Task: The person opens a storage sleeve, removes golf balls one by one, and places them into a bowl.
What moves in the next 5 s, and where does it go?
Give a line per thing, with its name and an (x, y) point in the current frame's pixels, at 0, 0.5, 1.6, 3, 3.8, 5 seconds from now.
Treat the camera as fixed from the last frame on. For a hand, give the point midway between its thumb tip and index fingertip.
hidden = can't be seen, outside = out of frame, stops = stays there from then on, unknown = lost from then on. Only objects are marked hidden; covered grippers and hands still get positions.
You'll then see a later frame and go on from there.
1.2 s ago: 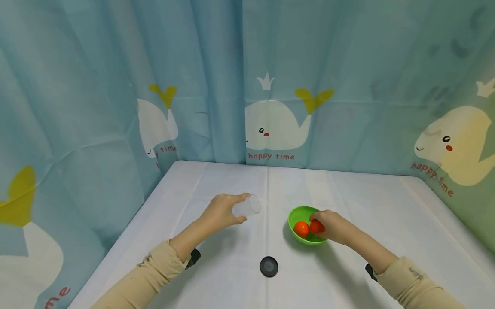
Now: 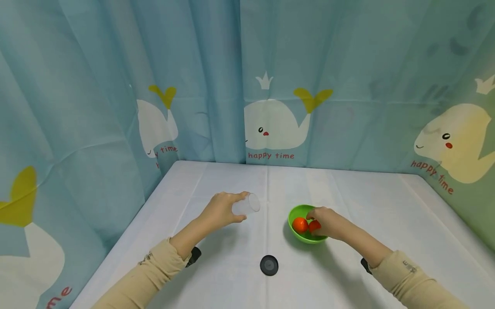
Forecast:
clear plastic storage tube: (241, 206) (244, 206) (245, 206) (251, 206) (251, 200) (247, 194)
blue golf ball: hidden hidden hidden hidden (234, 190) (276, 209)
left hand: (247, 207) (250, 206) (253, 208) (263, 208) (264, 206) (260, 196)
right hand: (311, 230) (307, 222) (297, 209) (279, 209) (276, 208) (275, 204)

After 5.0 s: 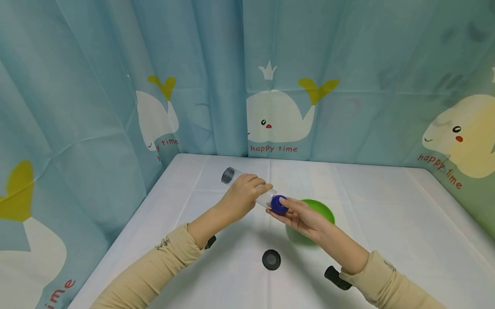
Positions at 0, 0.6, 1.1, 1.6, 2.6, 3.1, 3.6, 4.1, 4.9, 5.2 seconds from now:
clear plastic storage tube: (250, 189) (249, 189) (247, 191) (246, 190) (249, 195) (252, 198) (249, 197) (246, 199) stops
blue golf ball: (279, 204) (282, 205) (284, 207) (287, 207) (293, 208) (295, 211) (303, 208) (311, 207) stops
left hand: (263, 191) (261, 191) (259, 194) (259, 192) (256, 196) (257, 196) (254, 195) (251, 196) stops
right hand: (278, 199) (279, 200) (282, 203) (284, 203) (289, 206) (292, 211) (300, 210) (309, 209) stops

